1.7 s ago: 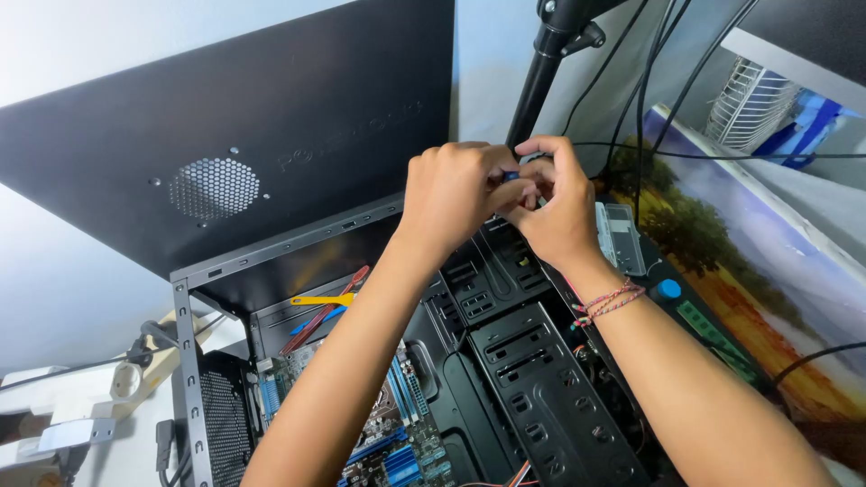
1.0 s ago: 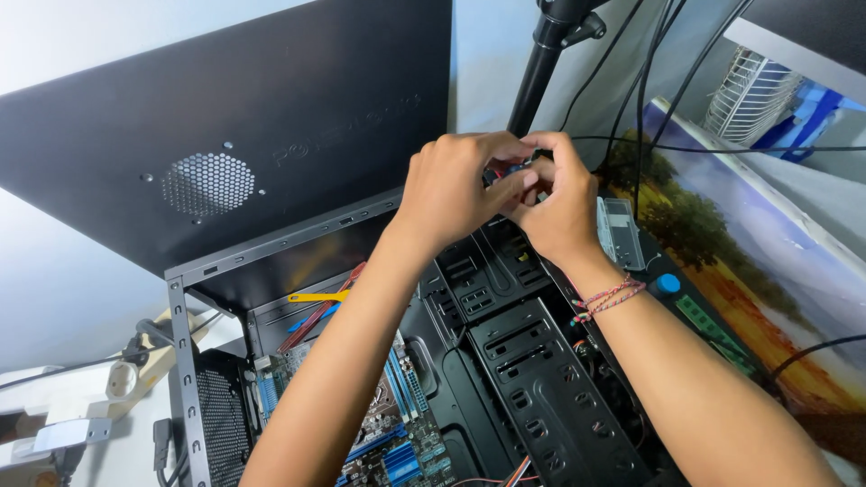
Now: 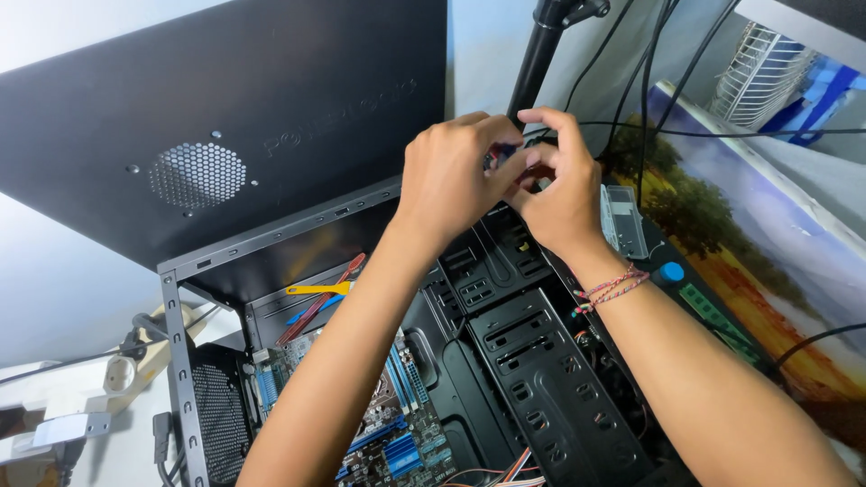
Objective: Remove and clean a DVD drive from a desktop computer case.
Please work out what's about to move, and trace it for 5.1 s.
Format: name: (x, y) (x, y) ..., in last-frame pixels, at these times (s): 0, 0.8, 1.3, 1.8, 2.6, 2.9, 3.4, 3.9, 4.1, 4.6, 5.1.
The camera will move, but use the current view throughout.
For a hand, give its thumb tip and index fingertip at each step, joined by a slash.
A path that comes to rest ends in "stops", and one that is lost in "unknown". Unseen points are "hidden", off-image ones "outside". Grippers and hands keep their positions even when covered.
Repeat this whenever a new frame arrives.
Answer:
blue-handled screwdriver: (509, 152) (514, 155) (518, 155) (522, 155) (515, 149) (525, 157) (524, 157) (536, 156) (530, 171) (658, 193) (665, 214)
left hand: (532, 155)/(512, 144) (525, 160)/(526, 147) (522, 163)/(529, 147) (524, 165)/(533, 148) (515, 161)/(505, 117) (467, 199)/(474, 188) (489, 216)/(486, 205) (492, 187)/(497, 175) (501, 166)/(504, 153) (651, 211)/(650, 159) (637, 229)/(630, 217)
right hand: (494, 178)/(523, 119) (493, 176)/(523, 111) (495, 178)/(525, 112) (503, 175)/(524, 117) (502, 169)/(526, 119) (511, 166)/(533, 117) (512, 164)/(537, 117) (526, 153)/(526, 142) (503, 157)/(509, 158) (631, 208)/(625, 202) (642, 225)/(649, 217)

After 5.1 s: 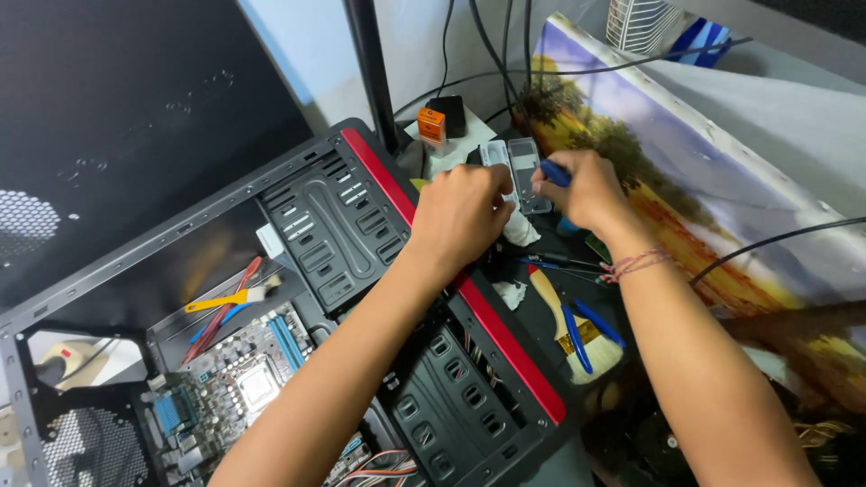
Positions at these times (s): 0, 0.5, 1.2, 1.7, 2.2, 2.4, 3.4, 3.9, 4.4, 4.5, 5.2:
blue-handled screwdriver: (555, 174) (533, 183) (505, 152) (513, 156) (523, 167) (510, 167) (586, 151) (508, 198) (334, 224) (304, 198) (290, 333)
left hand: (509, 203)/(500, 191) (503, 211)/(489, 201) (478, 197)/(481, 191) (477, 201)/(480, 194) (487, 194)/(482, 191) (481, 194)/(484, 188) (502, 187)/(486, 190) (490, 222)/(468, 232) (307, 308)/(285, 280) (290, 302)/(258, 265) (257, 312)/(236, 275)
right hand: (534, 190)/(541, 180) (528, 192)/(526, 186) (495, 157)/(499, 152) (508, 157)/(502, 151) (521, 169)/(510, 164) (517, 177)/(503, 165) (568, 145)/(551, 163) (510, 215)/(489, 197) (329, 239)/(324, 204) (297, 210)/(298, 182) (288, 347)/(297, 324)

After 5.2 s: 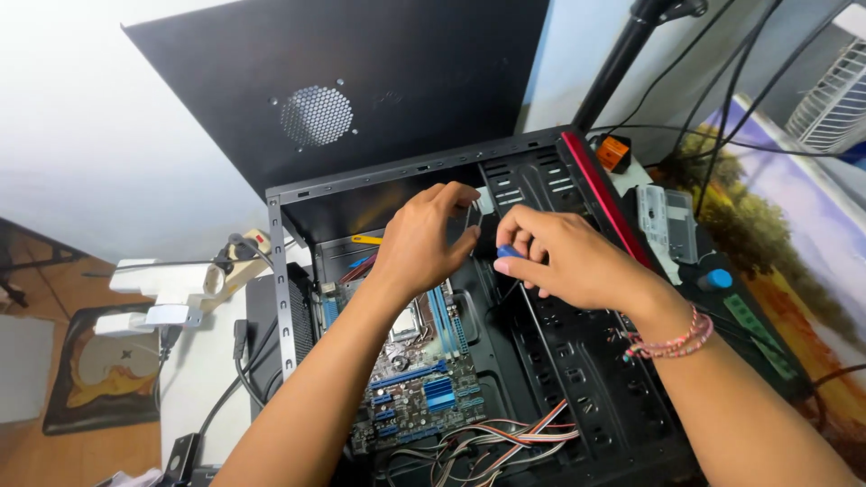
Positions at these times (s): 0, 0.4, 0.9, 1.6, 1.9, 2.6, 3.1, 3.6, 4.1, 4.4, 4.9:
blue-handled screwdriver: (510, 254) (481, 308) (477, 322) (471, 340) stops
silver DVD drive with yellow label: (506, 195) (506, 195) (506, 195) (506, 195) (502, 194) (533, 190) (540, 191) (537, 192) (534, 193) (538, 189) (545, 190)
left hand: (474, 233)/(471, 200) (463, 231)/(461, 215) (462, 239)/(461, 223) (472, 237)/(465, 208) (486, 232)/(460, 198) (510, 230)/(474, 193) (514, 241)/(506, 201) (504, 250)/(501, 210) (496, 243)/(499, 213) (501, 244)/(499, 210) (505, 239)/(507, 220)
right hand: (500, 266)/(509, 252) (461, 309)/(466, 284) (482, 328)/(464, 298) (495, 276)/(498, 263) (594, 163)/(598, 160) (601, 168)/(571, 165) (600, 178)/(581, 171) (597, 177)/(584, 176) (592, 188)/(586, 173) (595, 182)/(596, 171) (600, 166)/(587, 179)

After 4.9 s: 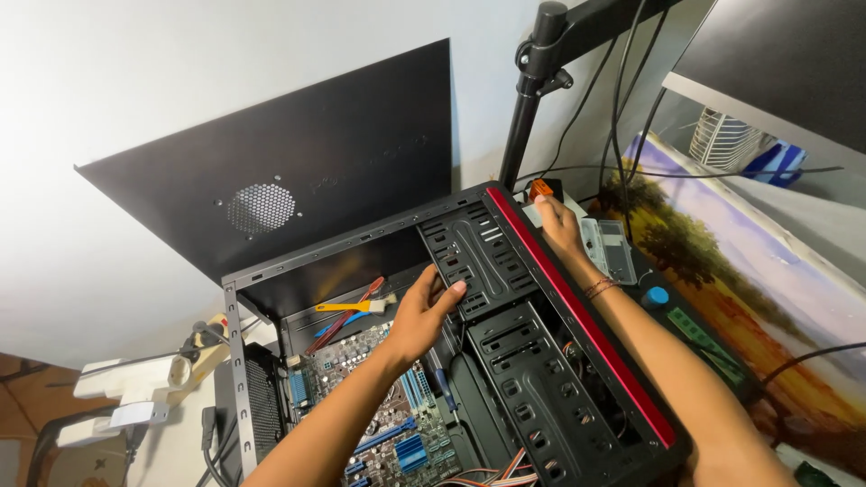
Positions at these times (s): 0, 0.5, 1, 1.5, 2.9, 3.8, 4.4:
silver DVD drive with yellow label: (494, 231) (518, 223) (523, 222) (529, 214) (585, 212) (600, 207) (486, 264)
left hand: (460, 285)/(462, 266) (462, 285)/(462, 264) (461, 288)/(447, 266) (451, 287)/(447, 270) (453, 284)/(453, 269) (429, 274)/(416, 255) (398, 256)/(417, 246)
right hand: (540, 201)/(533, 214) (557, 200)/(545, 214) (556, 199)/(544, 213) (559, 185)/(551, 202) (641, 174)/(627, 192) (698, 178)/(671, 196) (575, 232)/(552, 235)

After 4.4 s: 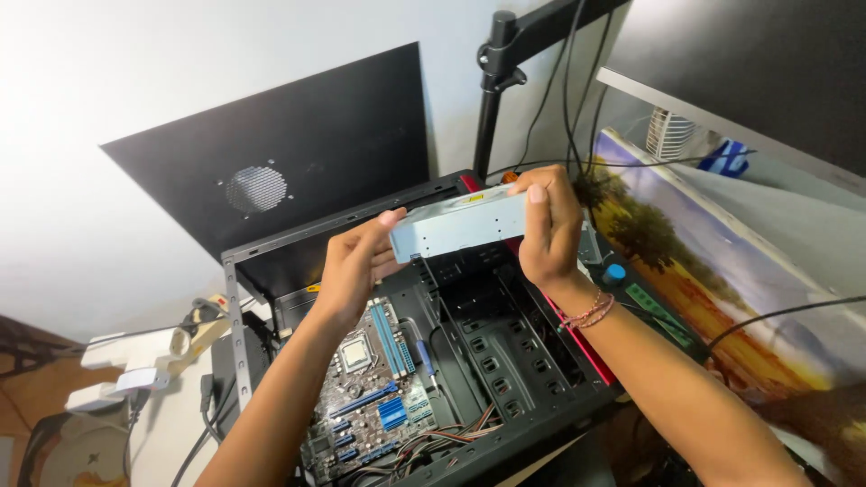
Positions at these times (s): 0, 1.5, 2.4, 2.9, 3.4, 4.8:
silver DVD drive with yellow label: (464, 223) (431, 230) stops
left hand: (385, 218)/(404, 214) (403, 285)/(379, 239) (411, 282)/(372, 234) (404, 275)/(378, 233) (394, 274)/(377, 240) (426, 319)/(426, 307)
right hand: (539, 188)/(522, 194) (462, 246)/(464, 217) (472, 237)/(469, 214) (633, 344)/(634, 292) (757, 406)/(754, 363) (737, 406)/(731, 402)

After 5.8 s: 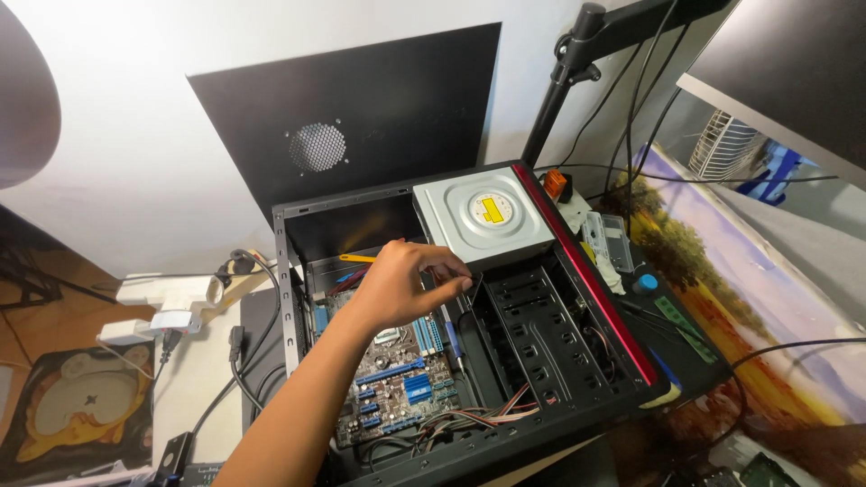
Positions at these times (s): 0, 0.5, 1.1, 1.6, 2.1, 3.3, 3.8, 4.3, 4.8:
silver DVD drive with yellow label: (483, 216) (482, 220) (478, 220) (476, 225) (470, 235) (460, 237) (473, 224) stops
wooden-handled paintbrush: (663, 395) (663, 395) (663, 395) (663, 395) (663, 395) (663, 395) (663, 395) (636, 345) (643, 324)
blue-handled pliers: (663, 367) (663, 367) (663, 367) (663, 367) (663, 367) (663, 367) (663, 367) (677, 364) (685, 335)
left hand: (465, 286)/(462, 276) (436, 246)/(423, 229) (432, 236)/(402, 210) (430, 237)/(403, 208) (421, 230)/(405, 206) (432, 245)/(403, 203) (513, 272)/(510, 229) (664, 292)/(665, 269) (647, 283)/(645, 269)
right hand: (750, 389)/(738, 402) (554, 204)/(553, 218) (499, 188)/(507, 183) (504, 197)/(508, 192) (501, 214)/(530, 230) (627, 281)/(627, 282) (615, 331)/(633, 325) (625, 319)/(624, 303) (640, 297)/(640, 279)

